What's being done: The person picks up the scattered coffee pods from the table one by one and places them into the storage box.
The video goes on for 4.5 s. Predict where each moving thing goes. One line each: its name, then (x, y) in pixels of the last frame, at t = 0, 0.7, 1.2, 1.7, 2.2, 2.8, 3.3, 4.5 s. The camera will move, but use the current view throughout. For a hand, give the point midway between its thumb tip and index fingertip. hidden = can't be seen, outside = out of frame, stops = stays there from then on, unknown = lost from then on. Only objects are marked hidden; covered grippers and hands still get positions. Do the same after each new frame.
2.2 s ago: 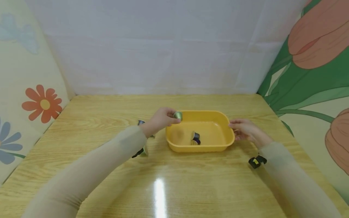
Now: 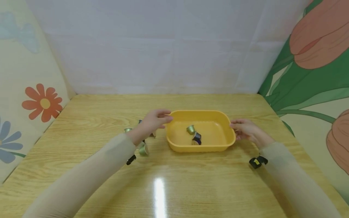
left hand: (166, 115) (145, 118) (128, 115) (126, 119) (123, 123) (123, 130) (126, 132) (124, 133)

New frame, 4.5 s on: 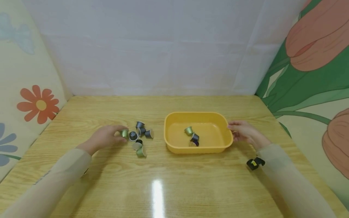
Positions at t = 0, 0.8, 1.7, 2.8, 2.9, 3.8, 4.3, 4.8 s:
green coffee pod: (124, 133) (136, 127) (145, 126) (163, 125) (166, 125) (181, 128) (188, 132) (193, 134)
left hand: (121, 135) (133, 128) (143, 127) (162, 128) (164, 129) (179, 133) (186, 138) (191, 139)

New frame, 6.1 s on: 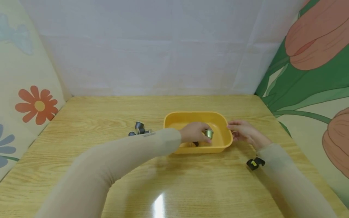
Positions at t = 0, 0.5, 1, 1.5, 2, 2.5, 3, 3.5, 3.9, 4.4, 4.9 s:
green coffee pod: (208, 133) (211, 133) (210, 145) stops
left hand: (206, 139) (209, 137) (210, 133) (196, 127) (180, 125) (167, 125) (154, 132) (143, 139) (138, 146) (139, 152) (139, 154)

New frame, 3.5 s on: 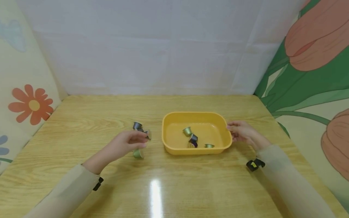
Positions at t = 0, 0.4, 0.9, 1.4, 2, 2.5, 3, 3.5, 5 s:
green coffee pod: (139, 154) (139, 154) (139, 154) (139, 155) (141, 151) (148, 143) (155, 139) (164, 136) (192, 133)
left hand: (141, 140) (136, 147) (137, 153) (138, 155) (138, 151) (145, 143) (153, 138) (160, 136) (188, 133)

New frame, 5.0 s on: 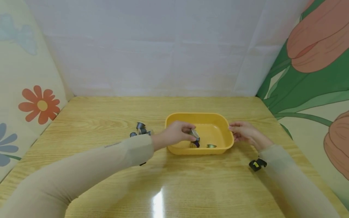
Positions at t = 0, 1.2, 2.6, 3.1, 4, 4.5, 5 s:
green coffee pod: (194, 133) (201, 130) (208, 128) (210, 134) stops
left hand: (190, 133) (199, 130) (206, 129) (204, 123) (189, 127) (178, 130) (163, 131)

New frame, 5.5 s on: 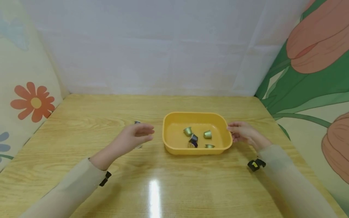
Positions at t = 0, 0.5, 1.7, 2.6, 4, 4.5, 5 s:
black coffee pod with silver lid: hidden hidden (137, 143) (136, 143) (141, 139) (146, 135) (151, 134)
left hand: (147, 133) (142, 136) (133, 138) (134, 140) (137, 136) (142, 133) (147, 131)

